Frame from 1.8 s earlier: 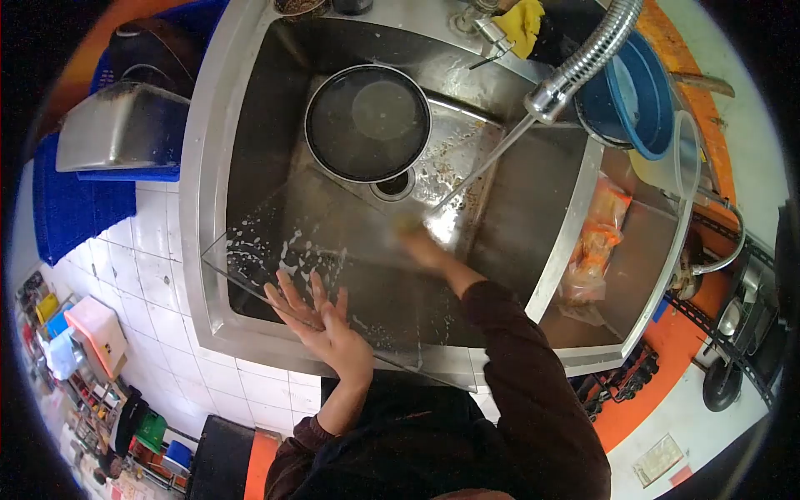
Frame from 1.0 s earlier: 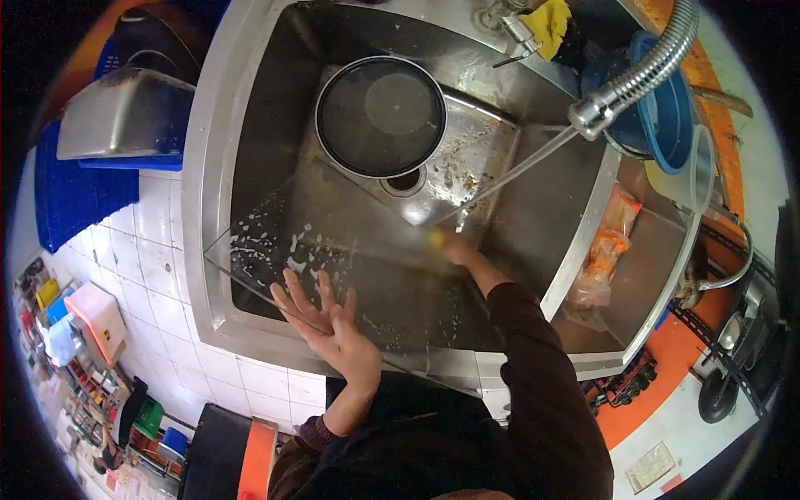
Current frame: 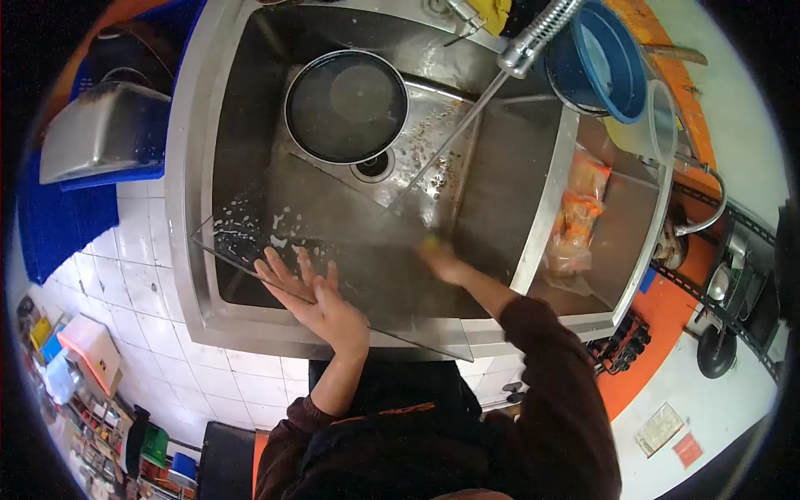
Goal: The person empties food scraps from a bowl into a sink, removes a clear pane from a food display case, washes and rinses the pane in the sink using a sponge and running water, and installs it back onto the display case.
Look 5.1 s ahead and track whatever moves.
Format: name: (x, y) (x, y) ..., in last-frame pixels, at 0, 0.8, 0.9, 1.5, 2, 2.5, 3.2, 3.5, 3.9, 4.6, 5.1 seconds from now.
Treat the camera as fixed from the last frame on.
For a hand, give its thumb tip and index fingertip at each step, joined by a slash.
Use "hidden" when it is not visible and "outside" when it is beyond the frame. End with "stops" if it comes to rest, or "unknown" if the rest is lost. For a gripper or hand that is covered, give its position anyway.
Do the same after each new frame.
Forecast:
clear glass pane: (335, 256) (336, 275) (339, 279) (365, 266) (386, 244) (373, 228) (392, 233) (401, 233) (431, 242) (436, 217) (454, 215)
yellow sponge: (429, 245) (407, 298) (421, 313) (498, 276) (534, 211) (495, 186) (375, 207) (480, 199) (509, 197) (491, 174) (406, 167)
left hand: (318, 276)/(260, 266) (322, 288)/(261, 272) (322, 287)/(259, 271) (321, 255)/(299, 243) (310, 235)/(296, 211) (302, 226)/(288, 210) (319, 229)/(307, 210) (328, 236)/(315, 215) (383, 225)/(358, 209) (372, 208)/(349, 197) (424, 172)/(388, 164)
right hand: (418, 251)/(421, 248) (409, 329)/(410, 315) (423, 349)/(420, 327) (501, 299)/(504, 287) (521, 198)/(540, 198) (450, 194)/(487, 172) (368, 229)/(382, 208) (446, 183)/(467, 176) (499, 202)/(514, 196) (488, 174)/(491, 170) (377, 185)/(387, 174)

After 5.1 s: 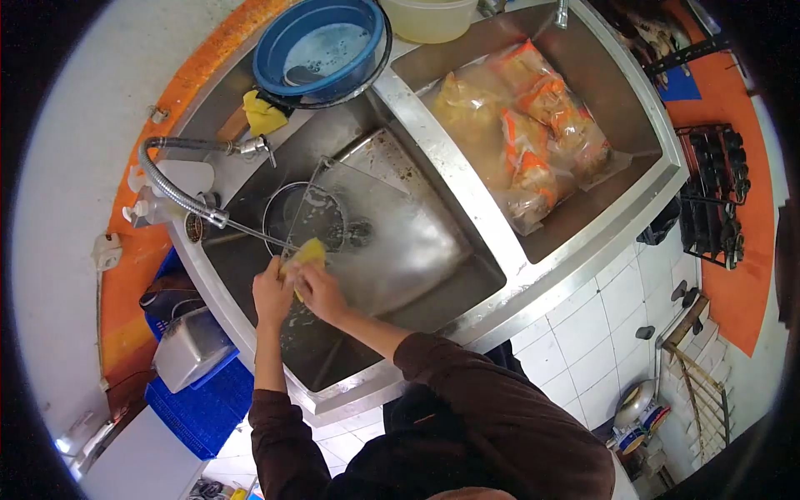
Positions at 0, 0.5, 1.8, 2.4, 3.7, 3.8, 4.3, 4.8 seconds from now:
clear glass pane: (356, 256) (350, 255) (311, 289) (300, 303) (320, 297) (316, 300) stops
yellow sponge: (305, 260) (403, 206) (332, 189) (358, 257) (255, 323) (245, 329) (290, 282) (305, 270)
left hand: (297, 263)/(284, 274) (306, 279)/(288, 274) (291, 281)/(275, 272) (271, 275)/(268, 271) (294, 269)/(290, 283) (293, 276)/(287, 291) (280, 276)/(276, 284) (283, 289)/(271, 286)
right hand: (297, 284)/(297, 274) (406, 202)/(403, 209) (331, 200)/(332, 194) (371, 258)/(364, 265) (279, 345)/(260, 337) (270, 350)/(252, 344) (291, 321)/(274, 305) (323, 306)/(311, 296)

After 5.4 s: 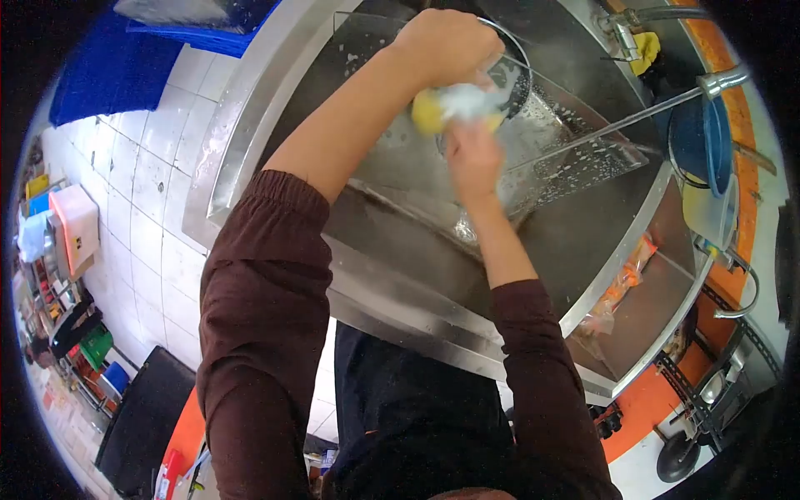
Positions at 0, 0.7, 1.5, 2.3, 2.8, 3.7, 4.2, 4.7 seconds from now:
clear glass pane: (469, 144) (470, 134) (463, 139) (465, 140) (469, 151) (487, 145) (476, 139) (473, 136)
yellow sponge: (450, 110) (438, 100) (422, 132) (437, 169) (500, 191) (668, 80) (443, 159) (475, 146)
left hand: (485, 91)/(476, 66) (477, 68)/(471, 48) (476, 83)/(472, 58) (487, 84)/(467, 59) (490, 93)/(470, 62) (488, 82)/(469, 56) (485, 91)/(470, 60) (491, 85)/(472, 57)
right hand: (453, 135)/(450, 122) (434, 131)/(441, 116) (433, 141)/(447, 102) (451, 179)/(447, 169) (515, 193)/(514, 188) (682, 59)/(681, 62) (453, 172)/(447, 167) (487, 155)/(484, 153)

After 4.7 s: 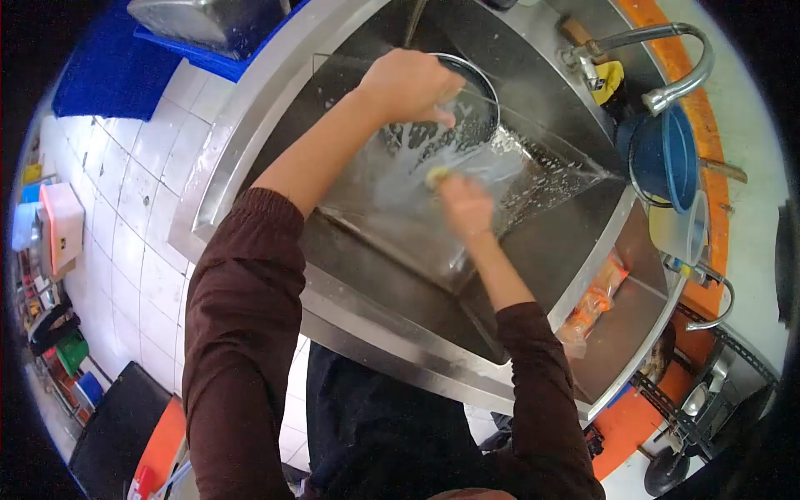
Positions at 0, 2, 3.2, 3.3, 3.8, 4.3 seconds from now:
clear glass pane: (431, 169) (430, 172) (435, 158) (452, 162) (473, 161) (489, 158)
yellow sponge: (439, 179) (391, 179) (419, 181) (455, 162) (513, 134) (496, 185)
left hand: (449, 122)/(434, 97) (449, 125)/(443, 95) (456, 122)/(447, 90) (457, 117)/(441, 88) (459, 106)/(437, 79) (460, 110)/(439, 82)
right hand: (449, 187)/(447, 185) (421, 187)/(397, 170) (442, 184)/(433, 167) (476, 171)/(475, 152) (497, 133)/(520, 118) (498, 175)/(512, 175)

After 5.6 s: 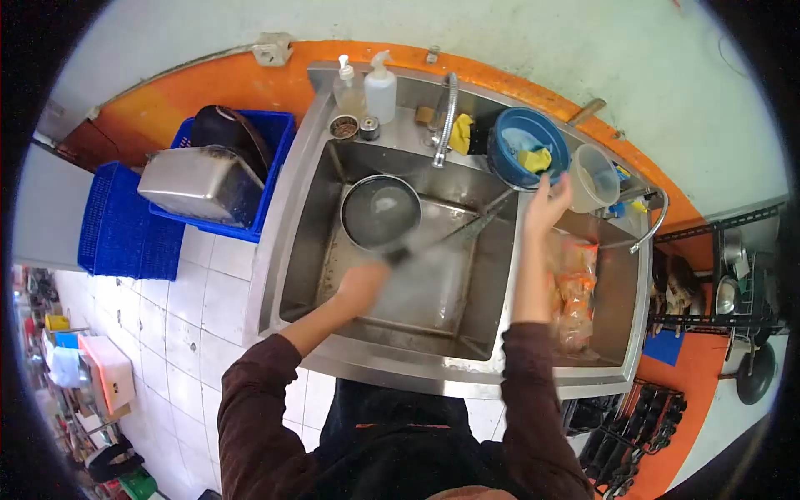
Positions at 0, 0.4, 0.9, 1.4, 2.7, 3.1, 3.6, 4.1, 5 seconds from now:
clear glass pane: (419, 269) (405, 260) (403, 266) (409, 262) (395, 277) (387, 286) (389, 283) (403, 289) (374, 273)
flexible chrome faucet spout: (450, 112) (450, 112) (450, 112) (456, 115) (454, 111) (454, 111) (454, 111) (428, 102) (422, 102)
left hand: (381, 279)/(379, 273) (371, 266)/(368, 256) (371, 267)/(365, 256) (367, 284)/(363, 276) (361, 300)/(361, 298) (346, 303)/(342, 297) (341, 279)/(338, 276) (391, 280)/(374, 272) (361, 214)/(344, 228)
right hand: (543, 180)/(561, 181) (430, 244)/(414, 242) (420, 249)/(417, 249) (438, 178)/(450, 167) (396, 191)/(403, 193) (398, 254)/(418, 255) (424, 254)/(428, 244) (395, 144)/(395, 140) (376, 137)/(380, 137)

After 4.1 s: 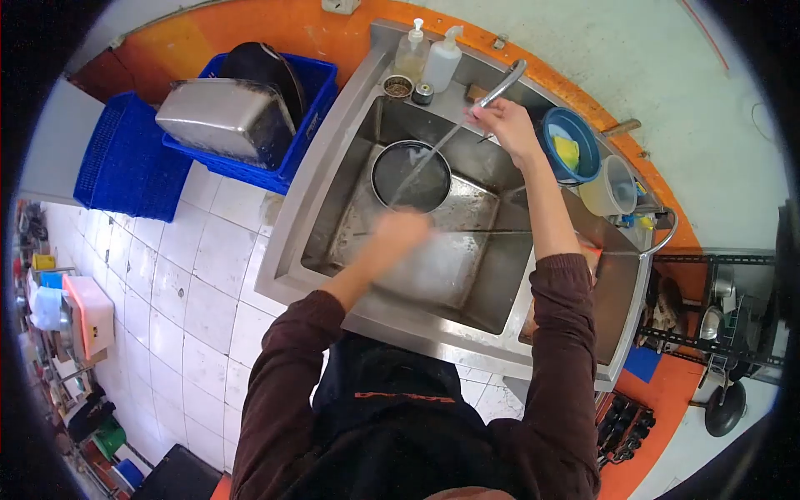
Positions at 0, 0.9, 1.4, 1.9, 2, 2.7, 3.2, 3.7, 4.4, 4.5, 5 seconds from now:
clear glass pane: (444, 250) (418, 229) (415, 218) (432, 226) (436, 227) (443, 242) (445, 252) (458, 237) (442, 222) (438, 219) (419, 216)
flexible chrome faucet spout: (504, 82) (497, 81) (510, 91) (516, 92) (523, 92) (513, 89) (523, 96) (525, 98) (516, 92) (503, 89) (490, 85)
left hand: (435, 238)/(416, 229) (418, 169)/(394, 181) (376, 196)/(370, 193) (394, 223)/(386, 216) (397, 227)/(390, 221) (417, 241)/(414, 237) (385, 260)/(389, 255) (438, 237)/(433, 230) (418, 219)/(410, 216) (424, 209)/(413, 206) (398, 186)/(392, 182)
right hand: (478, 111)/(475, 108) (459, 100)/(459, 101) (481, 133)/(489, 126) (506, 128)/(514, 122) (515, 131)/(525, 125) (501, 96)/(496, 110) (504, 121)/(504, 127) (507, 119)/(506, 125) (489, 112)/(489, 119) (474, 104)/(474, 108) (461, 95)/(461, 96)

